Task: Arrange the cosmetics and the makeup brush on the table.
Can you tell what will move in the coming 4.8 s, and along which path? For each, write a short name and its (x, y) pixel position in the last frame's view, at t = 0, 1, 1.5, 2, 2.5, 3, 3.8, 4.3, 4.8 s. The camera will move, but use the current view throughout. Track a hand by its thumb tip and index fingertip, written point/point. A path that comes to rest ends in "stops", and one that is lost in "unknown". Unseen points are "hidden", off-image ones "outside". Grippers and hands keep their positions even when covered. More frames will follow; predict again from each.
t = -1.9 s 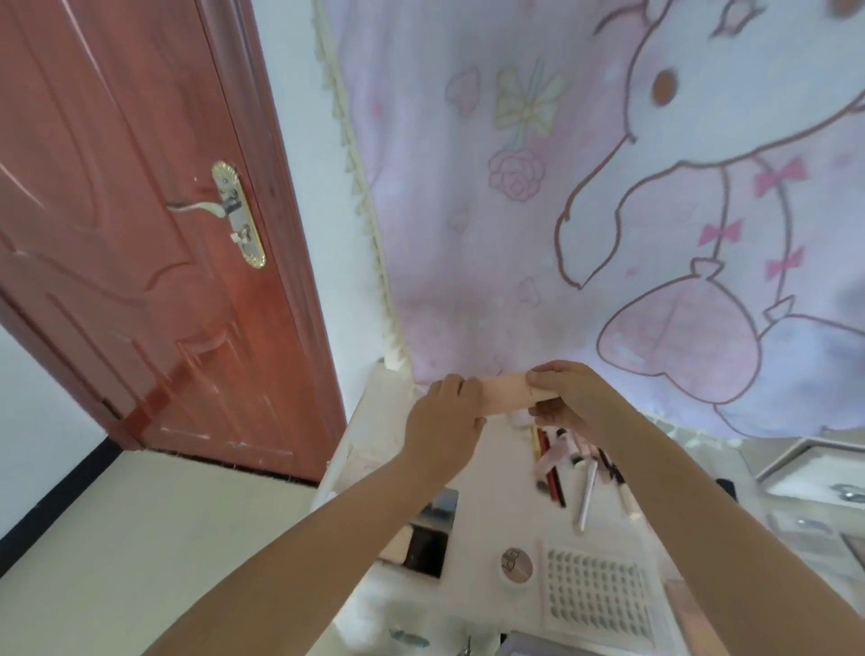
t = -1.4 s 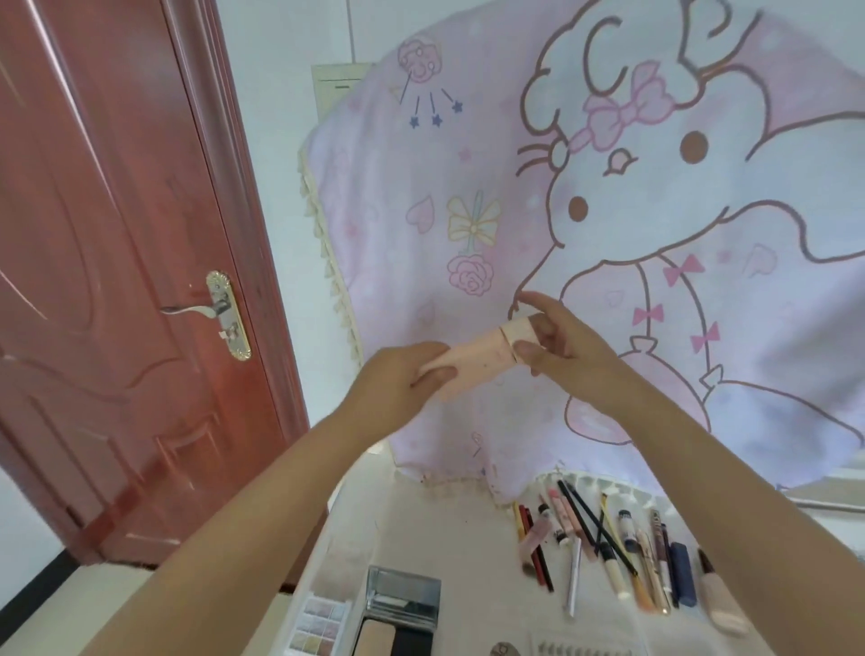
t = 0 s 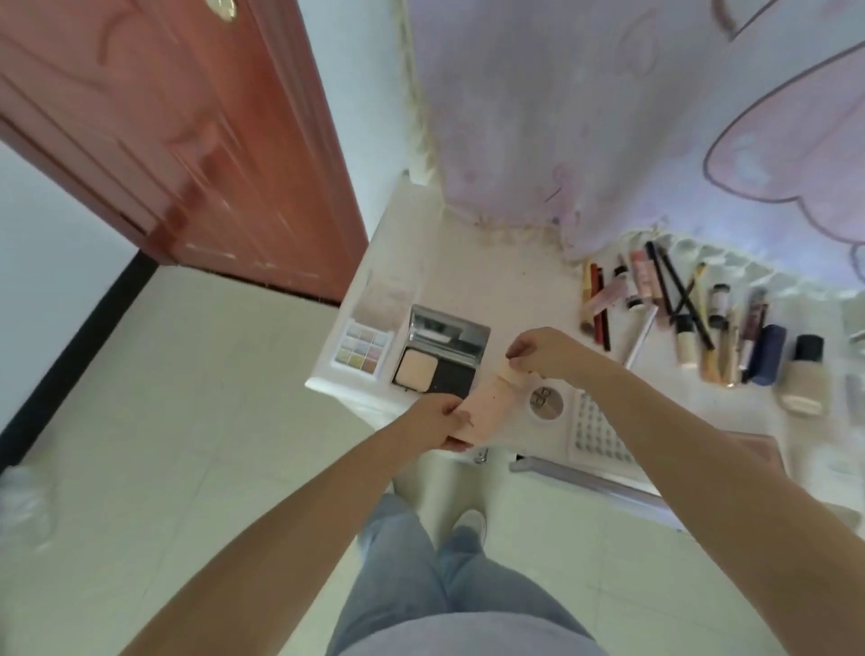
peach cosmetic bottle: (487, 410) (552, 435) stops
round concealer pot: (546, 403) (545, 408) (636, 208) hidden hidden outside outside outside outside
round clear lid with lettering: (546, 400) (543, 405) (626, 209) hidden outside outside outside outside outside
left hand: (465, 414)/(471, 413) (471, 417)/(448, 423) (551, 245)/(554, 181) unknown
right hand: (511, 361)/(504, 357) (533, 421)/(532, 379) (624, 224)/(607, 185) unknown

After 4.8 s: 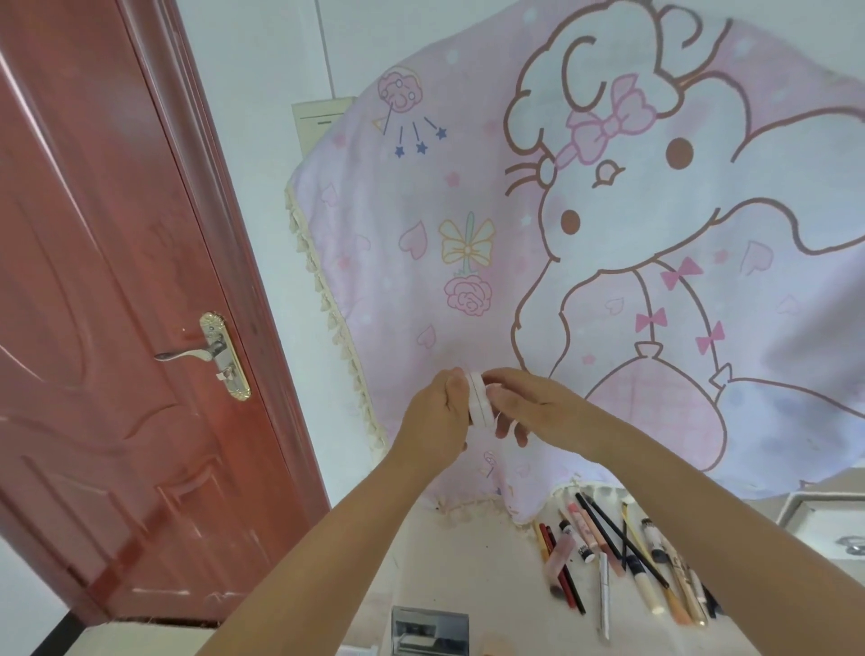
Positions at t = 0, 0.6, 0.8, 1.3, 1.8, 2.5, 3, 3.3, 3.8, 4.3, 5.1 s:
round concealer pot: (474, 400) (480, 495) (489, 577) outside outside stops
round clear lid with lettering: (482, 400) (503, 496) (531, 536) outside outside stops
false eyelash box: outside outside outside outside outside outside (692, 589) (710, 450) (800, 364) (810, 385) (692, 572)
left hand: (450, 362)/(468, 385) (463, 460)/(497, 492) (473, 545)/(500, 572) outside outside outside (573, 624)/(530, 564) (636, 474)/(573, 415) (691, 408)/(640, 328) (700, 417)/(651, 341) (613, 586)/(599, 526)
right hand: (479, 385)/(463, 388) (504, 510)/(485, 463) (535, 562)/(521, 517) outside/(559, 645) outside/(526, 642) outside outside/(593, 565) (691, 514)/(606, 429) (737, 423)/(645, 343) (716, 425)/(652, 356) (685, 433)/(676, 438)

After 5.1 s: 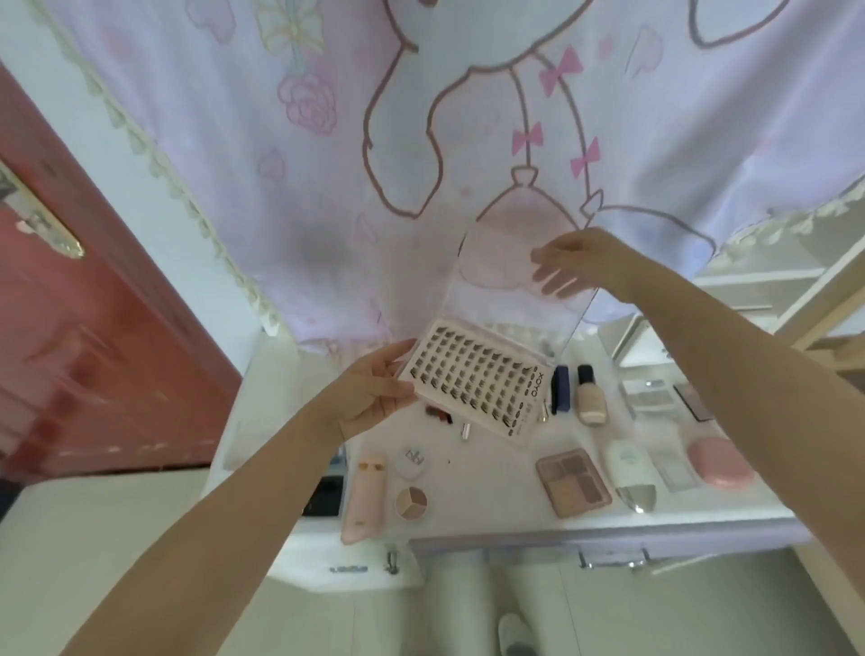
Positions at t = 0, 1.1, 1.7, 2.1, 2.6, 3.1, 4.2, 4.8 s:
false eyelash box: (476, 377) (481, 501) (480, 498) (486, 513) (487, 510) (487, 483) (275, 414) (278, 408)
left hand: (430, 398)/(440, 351) (447, 533)/(429, 504) (442, 520)/(426, 499) (471, 560)/(439, 485) (441, 549)/(433, 514) (445, 529)/(434, 484) (233, 443)/(234, 420) (242, 438)/(233, 417)
right hand: (532, 257)/(528, 265) (534, 480)/(530, 485) (533, 472)/(536, 477) (553, 540)/(539, 491) (519, 445)/(524, 421) (523, 403)/(513, 396) (337, 367)/(323, 373) (328, 372)/(331, 379)

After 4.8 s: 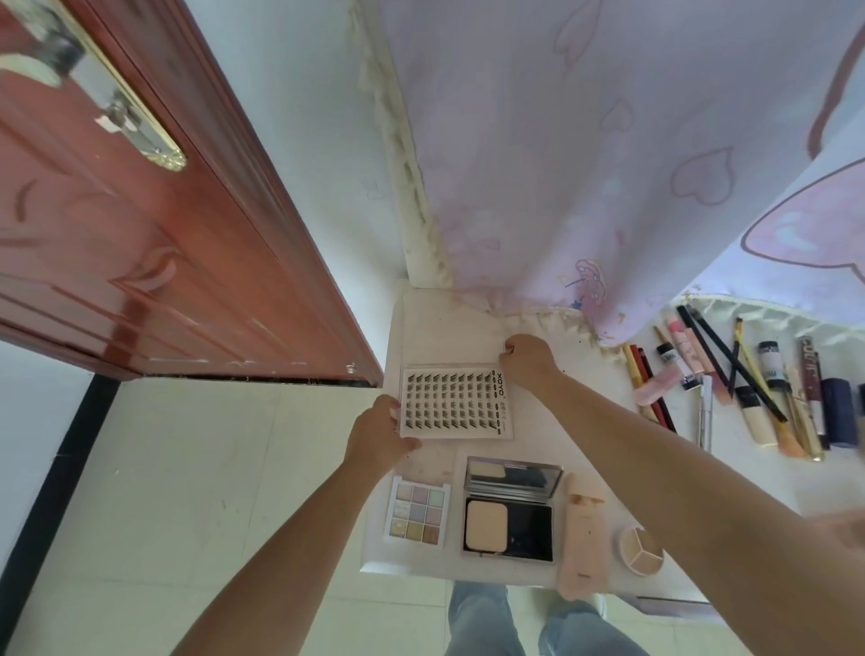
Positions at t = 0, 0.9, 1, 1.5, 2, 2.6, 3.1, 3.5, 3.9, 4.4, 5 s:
pink four-pan contour palette: (838, 529) (838, 529) (838, 529) (838, 529) (838, 529) (835, 550) outside outside outside outside outside
left hand: (419, 442)/(397, 406) (387, 459)/(386, 440) (382, 466)/(384, 449) (389, 466)/(388, 461) (467, 411)/(463, 393) (788, 569)/(764, 526) outside/(810, 483) outside outside outside outside
right hand: (510, 355)/(507, 359) (505, 379)/(502, 363) (506, 380)/(502, 368) (508, 386)/(505, 380) (575, 403)/(562, 373) outside/(833, 516) outside outside outside outside outside

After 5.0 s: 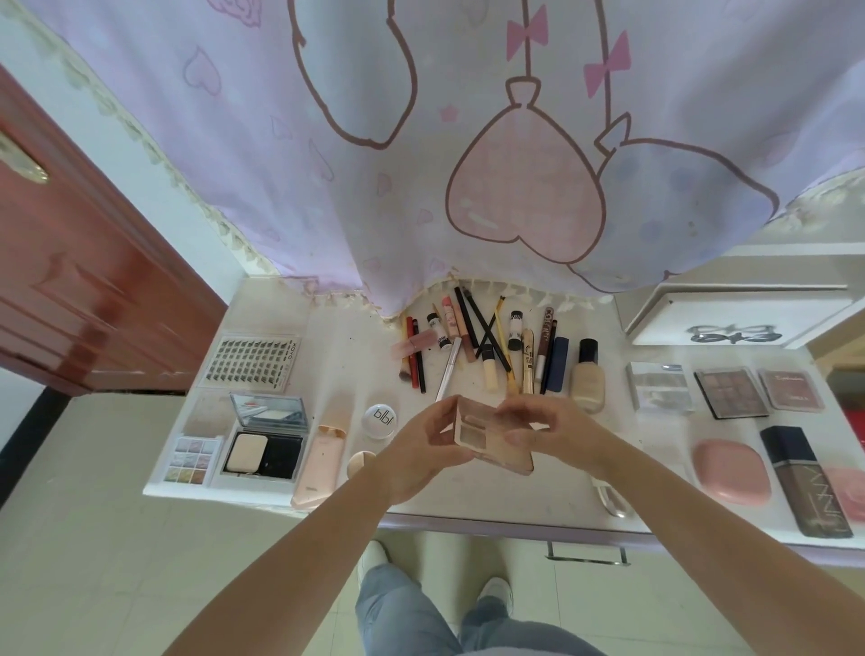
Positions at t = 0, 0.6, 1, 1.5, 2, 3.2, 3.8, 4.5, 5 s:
pink four-pan contour palette: (492, 436) (442, 474) (437, 473) (438, 457) (436, 469) stops
white oval cosmetic bottle: (608, 490) (608, 490) (608, 490) (608, 467) (629, 473) (508, 336) (509, 354) (493, 450) (498, 478)
shiny rounded bottle cap: (615, 505) hidden hidden hidden hidden (567, 331) (564, 360) (535, 431) (523, 461)
left hand: (474, 466)/(482, 414) (412, 499)/(416, 491) (391, 498)/(403, 501) (462, 463)/(455, 449) (536, 471)/(536, 429) (505, 325)/(499, 306) (510, 369)/(492, 331) (503, 473)/(486, 447) (499, 510)/(478, 472)
right hand: (493, 438)/(485, 419) (452, 383)/(456, 414) (449, 379)/(449, 407) (583, 486)/(611, 457) (617, 473)/(612, 471) (580, 292)/(553, 291) (561, 332)/(541, 353) (538, 439)/(525, 416) (525, 456)/(517, 438)

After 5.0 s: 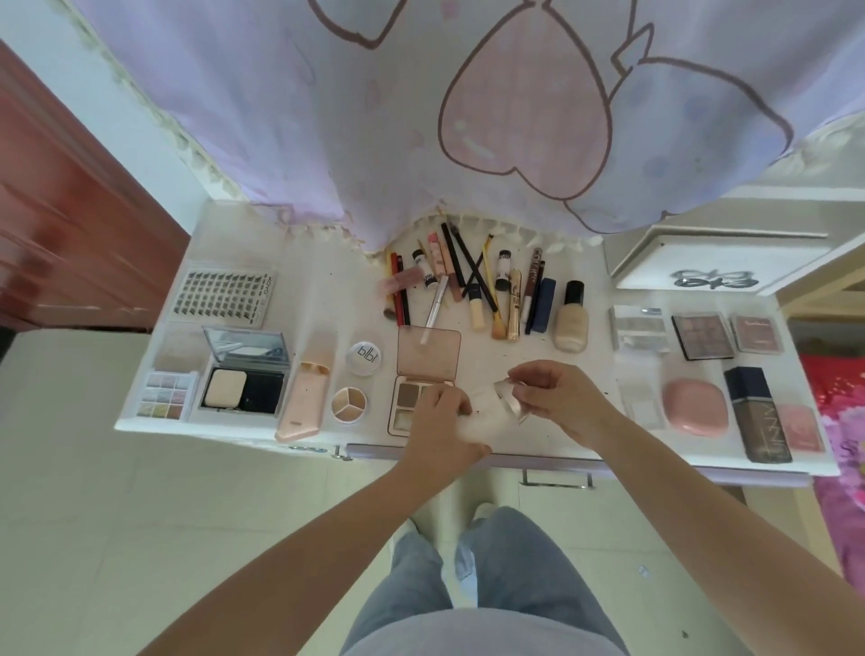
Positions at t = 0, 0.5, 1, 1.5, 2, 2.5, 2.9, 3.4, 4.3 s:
white oval cosmetic bottle: (484, 413) (519, 416) (524, 413) (511, 405) (480, 408) stops
shiny rounded bottle cap: (511, 396) (505, 376) (507, 372) (502, 370) (475, 375) stops
small clear square case: (642, 411) (642, 411) (642, 411) (642, 411) (642, 411) (642, 411) (649, 413) (643, 398) (609, 426)
left hand: (485, 442)/(466, 407) (465, 413)/(466, 406) (543, 423)/(492, 409) (530, 414)/(477, 394) (495, 422)/(448, 408) (574, 420)/(560, 418) (646, 427)/(629, 391) (635, 411)/(630, 377) (587, 439)/(589, 406)
right hand: (512, 392)/(505, 375) (499, 363)/(490, 359) (500, 358)/(489, 357) (495, 358)/(487, 357) (480, 366)/(469, 366) (665, 387)/(653, 380) (697, 474)/(686, 414) (672, 429)/(653, 397) (608, 444)/(596, 417)

